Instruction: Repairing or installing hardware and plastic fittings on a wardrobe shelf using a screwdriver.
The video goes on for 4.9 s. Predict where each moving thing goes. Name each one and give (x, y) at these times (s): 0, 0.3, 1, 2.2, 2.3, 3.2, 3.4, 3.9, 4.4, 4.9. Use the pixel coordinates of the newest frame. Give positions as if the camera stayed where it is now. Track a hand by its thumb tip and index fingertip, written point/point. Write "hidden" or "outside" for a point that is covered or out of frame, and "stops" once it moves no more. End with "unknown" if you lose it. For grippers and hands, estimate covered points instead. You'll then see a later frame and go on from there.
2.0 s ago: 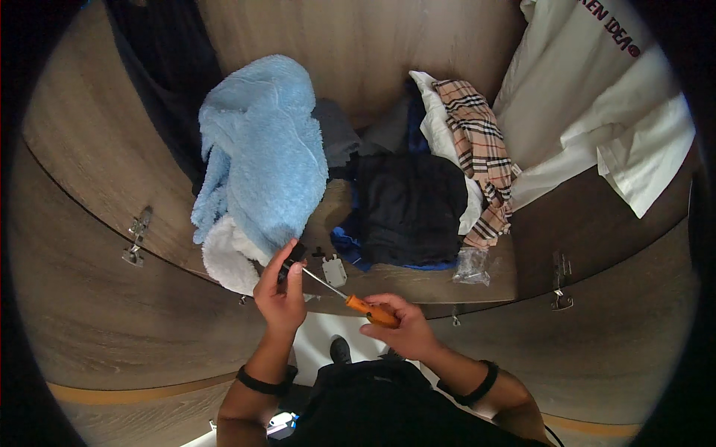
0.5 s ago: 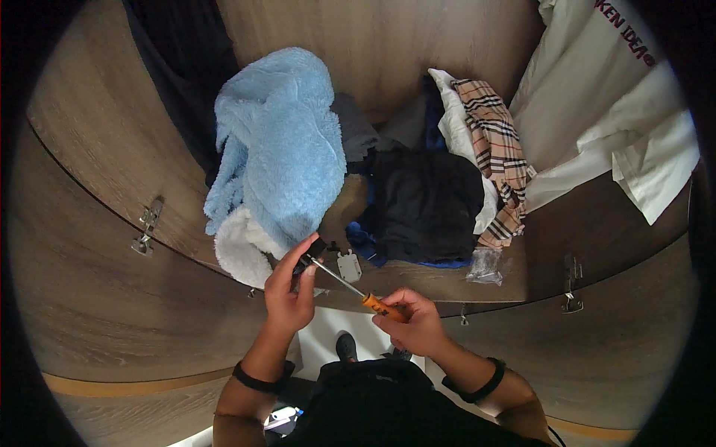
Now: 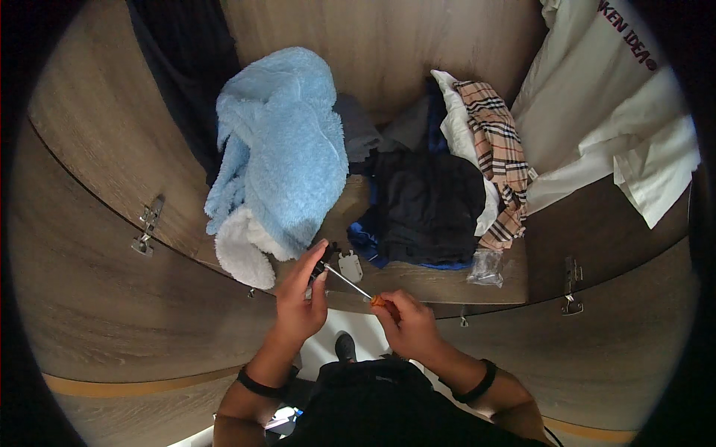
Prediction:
orange-handled screwdriver: (374, 299) (373, 315) (359, 323) (356, 343) (357, 340) (361, 288) (358, 284) stops
black plastic latch: (322, 260) (328, 266) (313, 273) (320, 323) (322, 320) (344, 277) (341, 277) (354, 279) stops
left hand: (322, 274)/(323, 248) (328, 277)/(329, 254) (317, 283)/(307, 269) (321, 333)/(316, 327) (322, 329)/(318, 324) (337, 278)/(335, 280) (336, 277)/(335, 279) (340, 276)/(344, 281) (342, 279)/(347, 285) (337, 279)/(345, 288)
right hand: (375, 309)/(382, 300) (383, 319)/(375, 323) (369, 324)/(365, 330) (359, 351)/(357, 344) (359, 347)/(357, 340) (356, 298)/(361, 292) (355, 292)/(357, 288) stops

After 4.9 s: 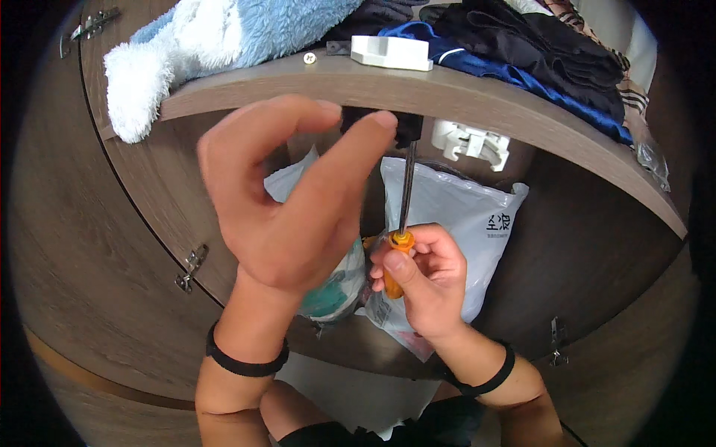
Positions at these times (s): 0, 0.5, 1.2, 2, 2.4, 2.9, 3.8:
orange-handled screwdriver: (402, 231) (405, 241) (402, 243) (386, 248) (407, 240) (398, 240) (397, 245)
black plastic latch: (392, 125) (391, 143) hidden hidden hidden hidden hidden
left hand: (337, 144)/(365, 121) (347, 148)/(373, 131) (352, 174)/(375, 160) (352, 170)/(369, 153) (352, 170)/(369, 154) (356, 170)/(374, 153) (350, 169)/(367, 153)
right hand: (387, 258)/(394, 240) (423, 256)/(393, 255) (396, 257)/(404, 253) (403, 261)/(377, 257) (392, 252)/(416, 249) (390, 248)/(387, 240) (407, 258)/(388, 260)

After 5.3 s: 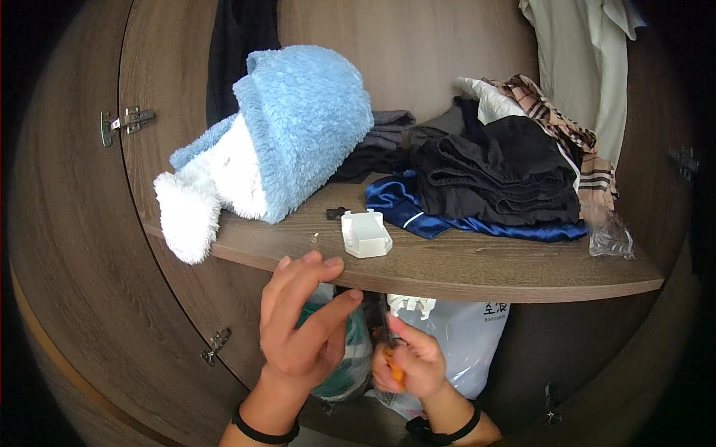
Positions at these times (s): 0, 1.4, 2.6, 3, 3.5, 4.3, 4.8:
orange-handled screwdriver: (390, 349) (395, 407) (379, 381) (363, 363) (384, 359) hidden hidden
small metal screw: (314, 237) hidden (325, 326) (328, 327) (363, 323) (365, 289) (367, 262)
left hand: (341, 304)/(355, 293) (313, 233)/(296, 233) (310, 327)/(325, 315) (322, 329)/(334, 325) (357, 329)/(376, 331) (365, 265)/(388, 281) (354, 277)/(375, 267)
right hand: (400, 351)/(392, 313) (401, 406)/(380, 377) (380, 393)/(374, 368) (365, 379)/(360, 354) (378, 370)/(386, 364) (372, 354)/(386, 322) (391, 353)/(400, 329)

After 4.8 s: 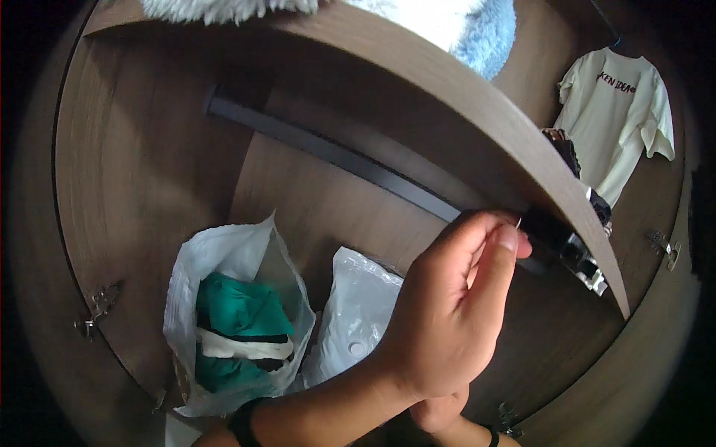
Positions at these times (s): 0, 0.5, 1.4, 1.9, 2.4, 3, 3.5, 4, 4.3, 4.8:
orange-handled screwdriver: hidden hidden (483, 289) (485, 291) (477, 291) (479, 297) (476, 297) (450, 328) (461, 300) (427, 322)
left hand: (518, 238)/(523, 233) (526, 243)/(526, 246) (554, 243)/(545, 217) (580, 272)/(549, 225) (570, 275)/(531, 220) (573, 282)/(534, 228) (571, 280)/(530, 219) (465, 311)/(474, 306) (470, 313)/(467, 308) (441, 340)/(437, 318)
right hand: (411, 366)/(419, 335) (411, 372)/(421, 335) (427, 365)/(434, 338) (423, 372)/(428, 339) (426, 367)/(418, 339) (434, 364)/(433, 340) (432, 363)/(427, 341) (448, 358)/(413, 324) (429, 364)/(394, 332) (419, 345)/(391, 336)

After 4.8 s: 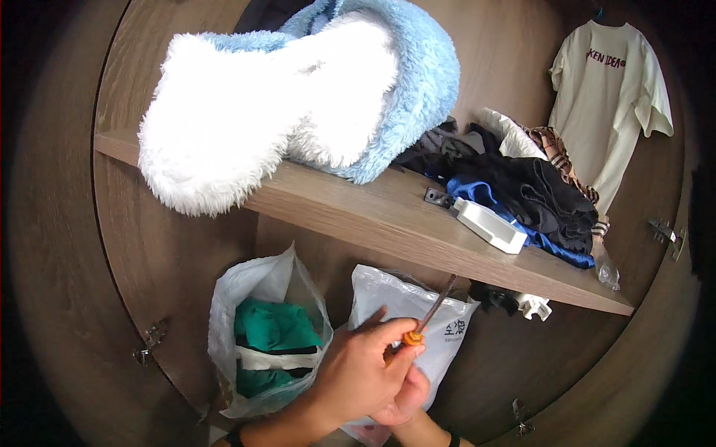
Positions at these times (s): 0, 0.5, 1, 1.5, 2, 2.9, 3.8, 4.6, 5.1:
left hand: (419, 351)/(418, 333) (410, 349)/(407, 327) (418, 353)/(412, 335) (416, 357)/(416, 349) (423, 360)/(419, 349) (411, 360)/(411, 341) (419, 349)/(424, 334) (423, 345)/(430, 320) (420, 352)/(425, 320)
right hand: (416, 353)/(389, 346) (404, 358)/(378, 360) (419, 362)/(389, 364) (405, 359)/(386, 371) (419, 364)/(394, 377) (398, 367)/(385, 350) (408, 359)/(403, 334) (425, 348)/(406, 331) (430, 341)/(416, 334)

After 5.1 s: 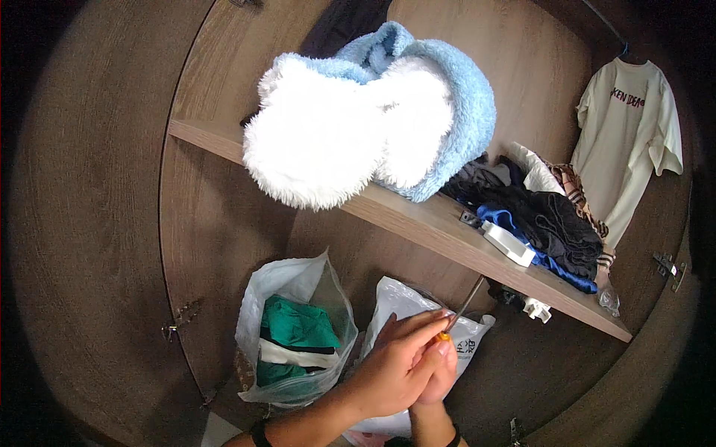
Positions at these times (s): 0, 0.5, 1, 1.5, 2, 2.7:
orange-handled screwdriver: (445, 333) (442, 335) (458, 362) (460, 357) (452, 345) (441, 355)
left hand: (441, 346)/(447, 320) (421, 333)/(426, 312) (480, 327)/(479, 315) (489, 308)/(484, 312) (467, 333)/(467, 323) (463, 342)/(464, 342)
right hand: (448, 342)/(436, 336) (461, 342)/(433, 325) (442, 379)/(456, 359) (437, 375)/(450, 352) (436, 356)/(450, 343) (434, 363)/(420, 340)

